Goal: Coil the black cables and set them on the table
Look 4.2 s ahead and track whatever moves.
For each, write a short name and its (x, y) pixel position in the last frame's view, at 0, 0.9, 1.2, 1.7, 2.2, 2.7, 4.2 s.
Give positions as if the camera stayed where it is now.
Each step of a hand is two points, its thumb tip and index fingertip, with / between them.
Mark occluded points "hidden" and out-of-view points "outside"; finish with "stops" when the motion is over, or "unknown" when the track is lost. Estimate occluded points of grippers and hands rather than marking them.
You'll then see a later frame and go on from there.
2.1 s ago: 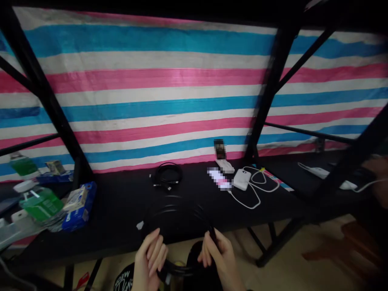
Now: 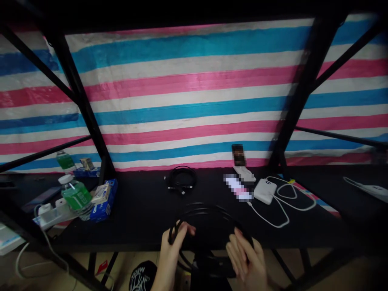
black cable: (207, 238) (185, 176) (186, 177) (184, 176) (183, 177) (184, 177) (139, 182)
black cable: (181, 179) (181, 179) (181, 179) (181, 179) (181, 179) (184, 177) (139, 180)
left hand: (187, 223)/(189, 234) (175, 172)/(171, 171) (174, 176)/(168, 173) (169, 174)/(168, 172) (166, 174)/(162, 173) (172, 180)/(168, 177) (138, 196)/(139, 185)
right hand: (234, 233)/(243, 257) (193, 179)/(194, 179) (197, 185)/(197, 177) (199, 186)/(195, 176) (205, 180)/(203, 177) (206, 182)/(203, 180) (208, 190)/(205, 188)

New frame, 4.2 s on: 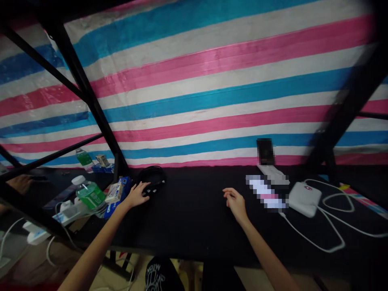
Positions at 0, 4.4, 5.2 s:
black cable: (150, 180) (155, 172) (171, 164)
left hand: (150, 195)/(150, 183) (155, 175)/(150, 176) (185, 171)/(185, 170)
right hand: (227, 194)/(223, 191) (226, 195)/(217, 175) (223, 189)/(218, 180)

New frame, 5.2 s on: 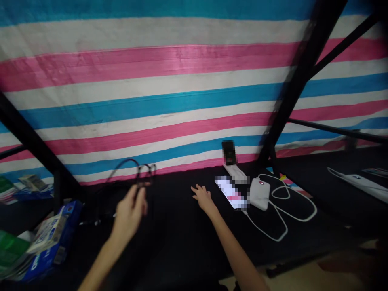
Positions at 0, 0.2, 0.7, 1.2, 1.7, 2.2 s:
black cable: (129, 184) (178, 219) (182, 211) (171, 196) (175, 198) (170, 205)
left hand: (146, 191)/(149, 188) (184, 206)/(182, 198) (166, 197)/(165, 196) (138, 190)/(143, 189) (145, 193)/(146, 195) (137, 193)/(140, 196)
right hand: (194, 196)/(190, 187) (192, 193)/(187, 188) (190, 183)/(180, 192) (193, 184)/(189, 186) (194, 186)/(191, 188) (191, 185)/(191, 192)

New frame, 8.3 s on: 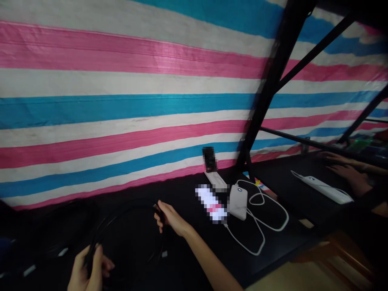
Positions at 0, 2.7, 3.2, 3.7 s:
black cable: (129, 230) hidden hidden outside

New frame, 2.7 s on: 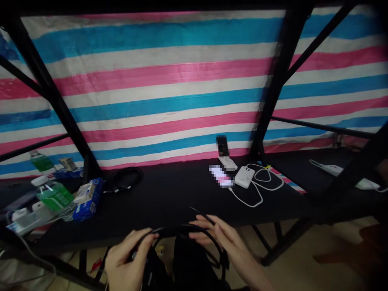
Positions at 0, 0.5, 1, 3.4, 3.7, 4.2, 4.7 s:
black cable: (182, 247) (178, 234) (166, 220) (146, 234) (150, 226) (158, 234) (157, 210)
left hand: (148, 233)/(147, 232) (143, 225)/(143, 226) (147, 216)/(145, 208) (107, 225)/(109, 224) (130, 217)/(131, 217) (148, 222)/(144, 203) (125, 215)/(124, 245)
right hand: (218, 220)/(202, 213) (204, 224)/(189, 222) (180, 217)/(187, 205) (170, 210)/(165, 217) (178, 210)/(161, 210) (166, 238)/(158, 229) (174, 207)/(180, 228)

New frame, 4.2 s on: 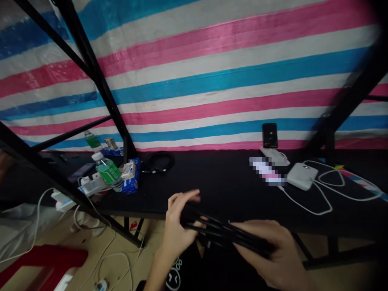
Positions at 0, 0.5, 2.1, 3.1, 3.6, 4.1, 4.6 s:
black cable: (221, 231) (216, 205) (221, 168) (212, 156) stops
left hand: (203, 214)/(197, 193) (181, 203)/(184, 233) (216, 169)/(211, 175) (194, 160)/(190, 154) (178, 163)/(175, 162) (175, 158)/(172, 156) (176, 165)/(173, 165)
right hand: (234, 239)/(227, 229) (242, 207)/(248, 231) (231, 155)/(233, 161) (224, 159)/(228, 157) (230, 162)/(229, 159) (235, 167)/(231, 165) (232, 169)/(229, 168)

